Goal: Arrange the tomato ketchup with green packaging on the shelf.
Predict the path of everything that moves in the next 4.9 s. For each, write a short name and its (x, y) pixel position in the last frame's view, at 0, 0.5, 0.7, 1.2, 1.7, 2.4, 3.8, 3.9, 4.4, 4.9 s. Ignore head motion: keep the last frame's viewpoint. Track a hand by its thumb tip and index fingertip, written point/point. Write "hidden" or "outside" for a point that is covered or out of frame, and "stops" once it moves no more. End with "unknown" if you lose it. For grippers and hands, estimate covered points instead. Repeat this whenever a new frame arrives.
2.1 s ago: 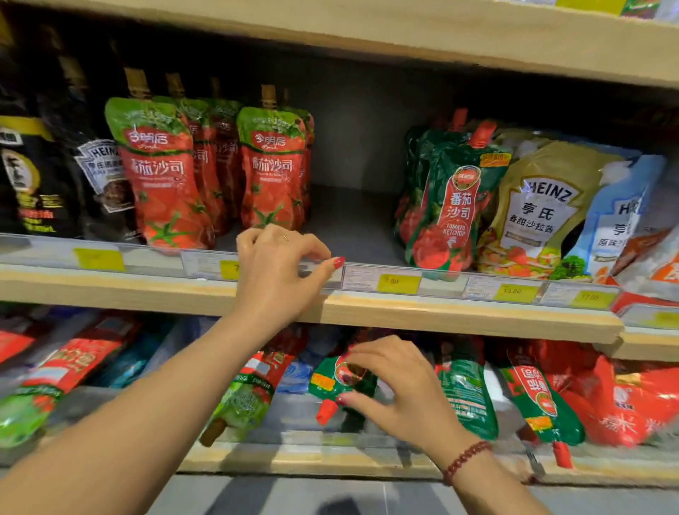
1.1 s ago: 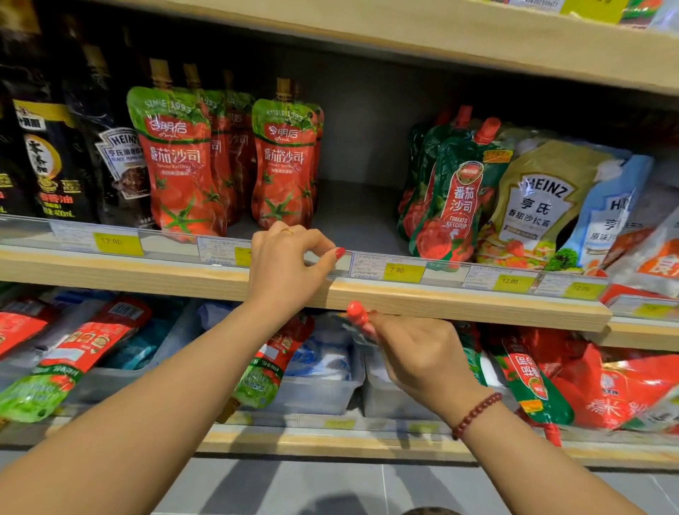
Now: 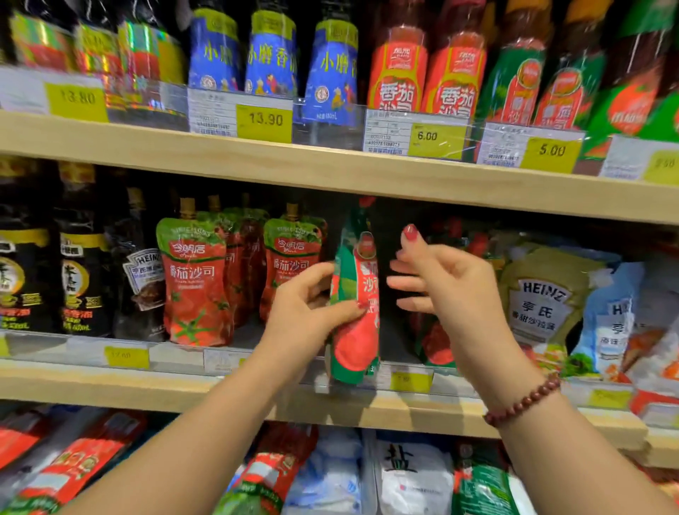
green ketchup pouch: (355, 297) (369, 288) (369, 279) (375, 276) (379, 280) (378, 270) (386, 281) stops
green ketchup pouch: (483, 483) (483, 483) (483, 483) (483, 483) (483, 483) (483, 483) (479, 495) (483, 491) (464, 430) (416, 361)
left hand: (362, 312)/(360, 271) (365, 292)/(363, 280) (375, 298)/(360, 275) (381, 305)/(365, 270) (379, 314)/(373, 284) (374, 305)/(352, 281) (417, 369)/(411, 365) (417, 369)/(412, 366) (452, 424)/(452, 383) (421, 386)/(428, 360)
right hand: (406, 238)/(391, 258) (375, 322)/(372, 309) (367, 309)/(374, 306) (382, 356)/(393, 371) (384, 358)/(394, 370) (386, 357)/(395, 372) outside/(472, 507) (500, 514)/(476, 486) (493, 356)/(482, 357) (458, 277)/(437, 290)

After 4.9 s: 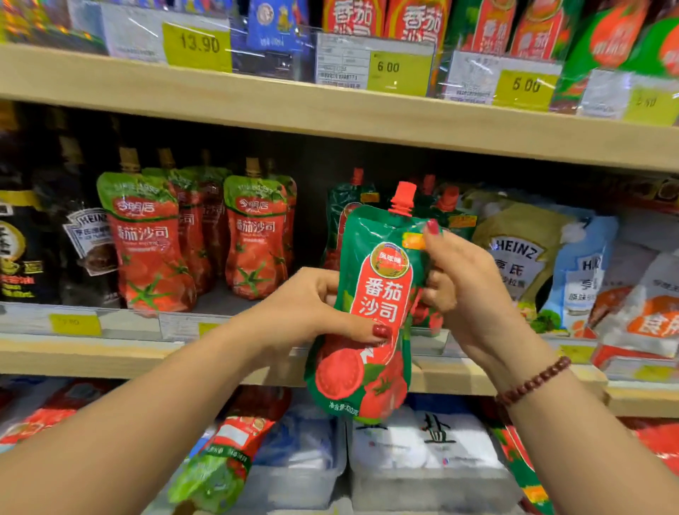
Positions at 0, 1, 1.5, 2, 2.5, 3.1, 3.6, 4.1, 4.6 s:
green ketchup pouch: (369, 313) (342, 252) (348, 245) (348, 242) (343, 239) stops
green ketchup pouch: (520, 462) (520, 462) (520, 462) (520, 462) (520, 462) (522, 445) (535, 428) (462, 313) (393, 292)
left hand: (379, 341)/(388, 316) (344, 282)/(332, 248) (338, 286)/(332, 255) (340, 272)/(324, 254) (417, 322)/(407, 321) (418, 323)/(405, 325) (415, 326)/(407, 321) (476, 399)/(431, 320) (376, 330)/(396, 305)
right hand: (420, 227)/(399, 243) (380, 330)/(388, 329) (380, 332)/(388, 330) (379, 333)/(389, 326) (484, 373)/(493, 359) (544, 514)/(536, 464) (563, 405)/(569, 420) (479, 257)/(504, 281) (391, 275)/(373, 288)

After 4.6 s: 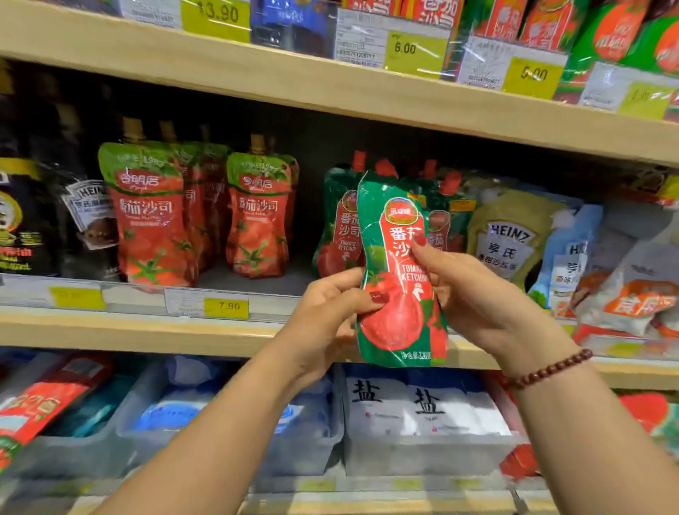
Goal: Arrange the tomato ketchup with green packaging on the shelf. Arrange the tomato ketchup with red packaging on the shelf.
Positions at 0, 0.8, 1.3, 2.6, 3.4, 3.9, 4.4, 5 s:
green ketchup pouch: (399, 271) (363, 212) (360, 226) (362, 240) stops
red ketchup pouch: (251, 398) (251, 398) (251, 398) (251, 398) (229, 419) (233, 396) (223, 268) (239, 192)
left hand: (386, 304)/(403, 282) (362, 260)/(348, 228) (360, 271)/(350, 236) (213, 283)/(203, 269) (217, 295)/(194, 288) (186, 287)/(189, 288) (215, 323)/(211, 268) (238, 232)/(220, 191)
right hand: (401, 253)/(382, 266) (374, 185)/(372, 186) (366, 302)/(389, 314) (246, 347)/(253, 337) (252, 443)/(228, 412) (262, 386)/(249, 388) (253, 237)/(263, 270) (255, 301)/(267, 300)

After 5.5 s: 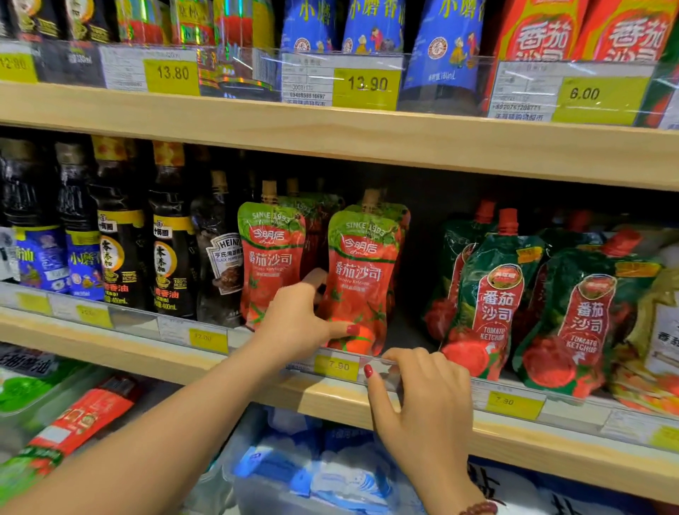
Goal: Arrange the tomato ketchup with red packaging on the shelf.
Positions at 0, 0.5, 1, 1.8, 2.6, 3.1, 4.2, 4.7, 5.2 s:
red ketchup pouch: (359, 278) (364, 279) (372, 269) (379, 224) stops
red ketchup pouch: (86, 504) (86, 504) (86, 504) (86, 504) (106, 465) (115, 452) (335, 294) (367, 257) (358, 282)
left hand: (358, 327)/(337, 284) (351, 328)/(338, 291) (353, 312)/(336, 272) (306, 314)/(310, 313) (217, 321)/(218, 323) (216, 320)/(217, 322) (339, 351)/(327, 310) (361, 303)/(346, 279) (362, 329)/(347, 282)
right hand: (372, 369)/(383, 367) (368, 366)/(382, 365) (368, 368)/(382, 363) (311, 398)/(327, 364) (138, 496)/(129, 455) (184, 457)/(145, 427) (361, 323)/(381, 286) (367, 354)/(380, 365) (379, 357)/(382, 367)

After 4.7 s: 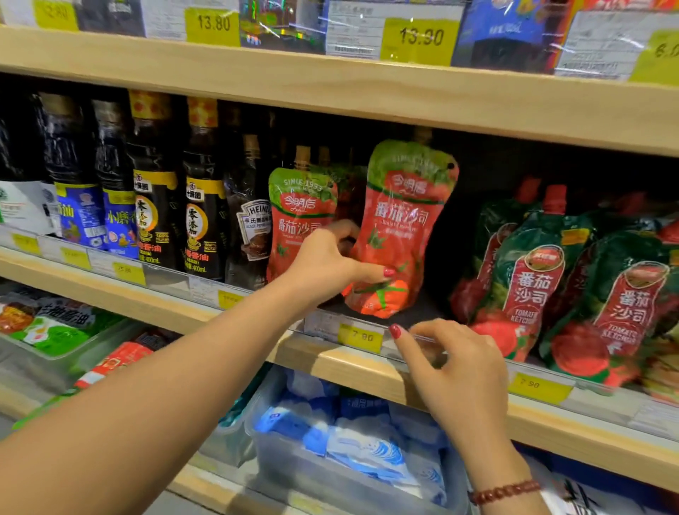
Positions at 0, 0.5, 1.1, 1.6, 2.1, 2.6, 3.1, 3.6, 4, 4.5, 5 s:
red ketchup pouch: (401, 228) (388, 255) stops
red ketchup pouch: (101, 372) (101, 372) (101, 372) (101, 372) (97, 384) (116, 386) (214, 347) (266, 279) (262, 233) (280, 215) (311, 248)
left hand: (390, 276)/(376, 251) (388, 303)/(375, 255) (293, 276)/(292, 268) (186, 270)/(194, 256) (162, 298)/(181, 267) (168, 299)/(181, 265) (168, 286)/(182, 265) (241, 332)/(248, 280) (243, 277)/(247, 236) (278, 253)/(271, 214) (300, 282)/(291, 245)
right hand: (395, 326)/(406, 339) (406, 330)/(407, 341) (367, 316)/(372, 315) (130, 375)/(153, 345) (91, 432)/(98, 391) (129, 418)/(103, 379) (219, 321)/(214, 318) (256, 225)/(260, 237) (340, 316)/(363, 294) (348, 326)/(371, 339) (347, 324)/(371, 340)

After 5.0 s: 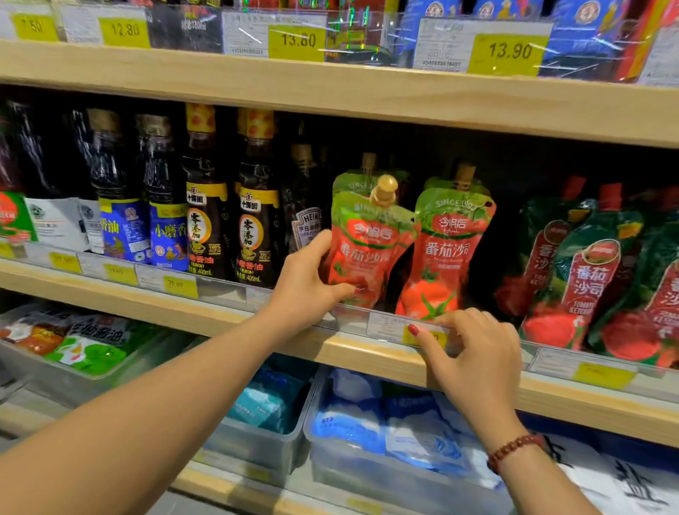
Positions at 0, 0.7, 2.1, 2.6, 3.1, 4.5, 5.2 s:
green ketchup pouch: (581, 279) (581, 279) (581, 279) (581, 279) (581, 279) (581, 279) (559, 276)
red ketchup pouch: (366, 253) (358, 249) (354, 247) stops
left hand: (360, 287)/(350, 251) (358, 288)/(341, 202) (343, 280)/(336, 243) (338, 274)/(325, 235) (427, 295)/(412, 250) (538, 304)/(532, 265) (503, 282)/(521, 260)
right hand: (413, 325)/(437, 339) (414, 327)/(434, 335) (341, 280)/(367, 255) (393, 290)/(394, 259) (471, 279)/(466, 267) (612, 303)/(620, 281) (581, 299)/(581, 294)

